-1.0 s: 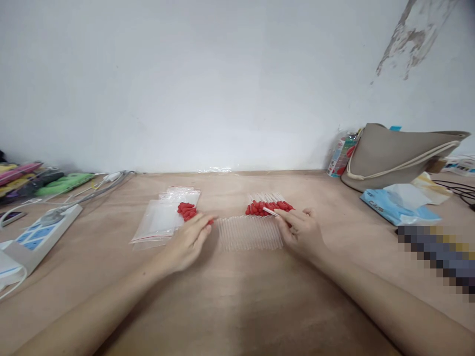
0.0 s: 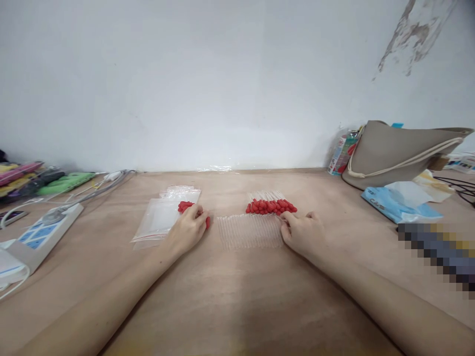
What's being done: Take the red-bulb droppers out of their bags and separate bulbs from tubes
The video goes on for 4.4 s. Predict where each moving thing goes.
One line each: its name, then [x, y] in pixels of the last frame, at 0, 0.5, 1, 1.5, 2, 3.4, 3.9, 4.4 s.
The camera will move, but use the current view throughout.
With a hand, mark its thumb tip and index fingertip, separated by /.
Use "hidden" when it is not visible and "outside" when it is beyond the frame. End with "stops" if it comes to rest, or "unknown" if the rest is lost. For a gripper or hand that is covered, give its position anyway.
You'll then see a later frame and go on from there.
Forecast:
clear glass dropper tube: [281, 222] [279, 230] [279, 232] hidden hidden hidden hidden hidden
red rubber bulb: [249, 209] [249, 209] [249, 209] [249, 209] [250, 209] [236, 258] [232, 267] [203, 214]
clear glass dropper tube: hidden hidden hidden hidden hidden [244, 257] [243, 266] [270, 222]
left hand: [205, 220]/[208, 221] [203, 229]/[212, 222] [206, 225]/[213, 212] [257, 199]/[249, 207] [254, 197]/[251, 203] [237, 257]/[234, 260] [234, 264]/[228, 273] [203, 215]/[205, 227]
right hand: [286, 221]/[284, 221] [286, 227]/[278, 224] [284, 226]/[276, 222] [289, 217]/[282, 217] [286, 219]/[282, 218] [250, 258]/[254, 261] [253, 269]/[252, 267] [270, 227]/[266, 221]

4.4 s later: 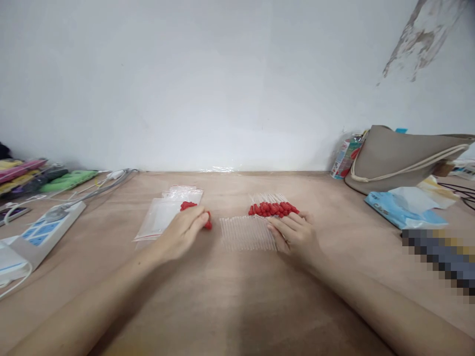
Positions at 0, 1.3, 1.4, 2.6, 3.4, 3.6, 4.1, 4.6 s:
clear glass dropper tube: [273, 224] [271, 232] [277, 234] hidden hidden hidden hidden hidden
red rubber bulb: hidden [251, 211] [251, 211] [241, 201] [244, 246] [249, 237] stops
clear glass dropper tube: hidden hidden hidden [251, 191] [260, 247] [264, 240] stops
red rubber bulbs: hidden hidden hidden hidden [208, 252] [204, 251] [207, 218] [208, 222]
left hand: [206, 215]/[208, 228] [202, 221]/[211, 217] [206, 220]/[214, 212] [241, 205]/[237, 207] [227, 256]/[226, 238] [207, 261]/[206, 250] [209, 220]/[207, 221] [216, 223]/[209, 220]
right hand: [274, 229]/[269, 224] [270, 229]/[269, 224] [279, 221]/[276, 220] [275, 220]/[281, 230] [261, 249]/[260, 246] [265, 241]/[265, 242] stops

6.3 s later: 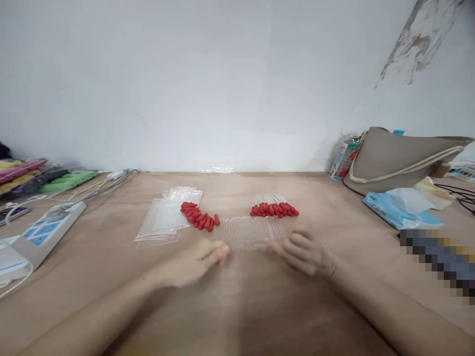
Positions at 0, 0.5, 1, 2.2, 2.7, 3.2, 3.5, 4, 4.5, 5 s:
red rubber bulb: [224, 253] [206, 208] [206, 213] hidden hidden hidden hidden hidden hidden hidden
clear glass dropper tube: [266, 244] [279, 221] [276, 231] hidden hidden hidden hidden hidden hidden hidden
red rubber bulb: hidden [253, 212] [253, 212] [248, 198] [238, 249] [243, 265] [240, 270] [215, 231] [195, 201] [194, 204]
clear glass dropper tube: hidden hidden hidden [255, 189] [255, 247] [251, 264] [249, 269] [276, 227] [275, 221] [276, 228]
left hand: [230, 246]/[221, 266] [208, 210]/[214, 204] [211, 213]/[207, 218] [251, 200]/[255, 197] [229, 254]/[238, 253] [245, 268]/[240, 272] [241, 271]/[236, 279] [214, 228]/[220, 234] [197, 203]/[196, 197] [199, 199]/[193, 205]
right hand: [276, 250]/[266, 243] [288, 227]/[282, 222] [279, 231]/[275, 228] [285, 220]/[283, 217] [261, 252]/[255, 242] [255, 265]/[257, 267] [259, 272]/[257, 266] [279, 231]/[273, 226] [280, 224]/[274, 219] [279, 226]/[273, 222]

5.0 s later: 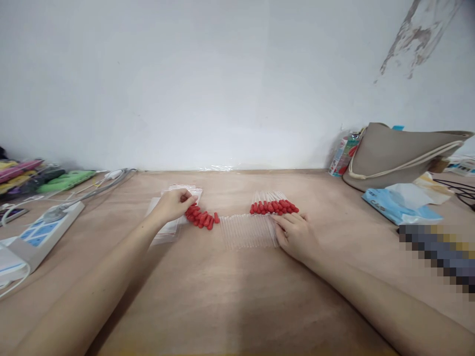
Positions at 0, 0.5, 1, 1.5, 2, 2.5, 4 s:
red rubber bulb: [253, 209] [253, 209] [254, 205] [233, 210] [237, 248] [238, 264] [185, 199]
clear glass dropper tube: hidden hidden hidden [250, 202] [251, 251] [246, 264] [265, 222]
left hand: [197, 197]/[192, 203] [234, 209]/[232, 210] [260, 211]/[254, 211] [229, 214]/[233, 211] [228, 256]/[237, 249] [239, 267]/[231, 272] [198, 201]/[190, 202]
right hand: [279, 223]/[272, 219] [268, 229]/[271, 221] [278, 219]/[278, 219] [280, 222]/[280, 208] [256, 254]/[250, 251] [252, 266]/[256, 268] [267, 230]/[262, 226]

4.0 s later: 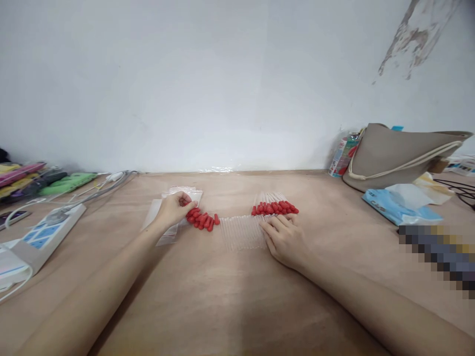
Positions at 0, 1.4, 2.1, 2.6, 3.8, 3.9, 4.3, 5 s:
red rubber bulb: [255, 211] [248, 203] [238, 249] [241, 259] [198, 209] [195, 205] [184, 190] [180, 193]
clear glass dropper tube: hidden [255, 198] [252, 249] [247, 258] [275, 221] [276, 221] [277, 226] [275, 232]
left hand: [198, 203]/[191, 203] [252, 202]/[248, 209] [226, 254]/[235, 249] [241, 260]/[235, 265] [202, 215]/[210, 226] [195, 203]/[205, 209] [189, 191]/[185, 190] [190, 190]/[184, 198]
right hand: [268, 231]/[263, 228] [281, 216]/[279, 217] [259, 251]/[251, 243] [252, 260]/[251, 263] [281, 227]/[274, 220] [283, 227]/[276, 222] [282, 226]/[275, 223] [274, 229]/[274, 225]

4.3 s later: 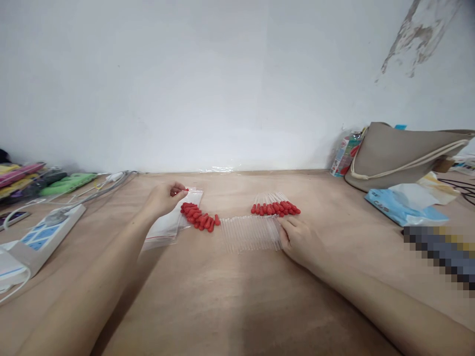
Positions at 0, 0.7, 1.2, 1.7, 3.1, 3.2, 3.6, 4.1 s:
red rubber bulb: [254, 209] [254, 209] [254, 209] [254, 207] [242, 263] [239, 270] [235, 273] [196, 205]
clear glass dropper tube: hidden hidden hidden [257, 198] [248, 262] [247, 268] [247, 271] [265, 217]
left hand: [188, 191]/[185, 191] [190, 190]/[184, 199] [220, 197]/[217, 198] [254, 214]/[249, 213] [240, 265]/[235, 267] [239, 267]/[234, 271] [236, 270]/[233, 278] [195, 200]/[202, 207]
right hand: [283, 227]/[276, 223] [275, 230]/[275, 226] [275, 227]/[276, 224] [276, 226]/[277, 223] [253, 266]/[253, 270] [254, 269]/[256, 270] [265, 269]/[252, 264] [272, 222]/[265, 219]

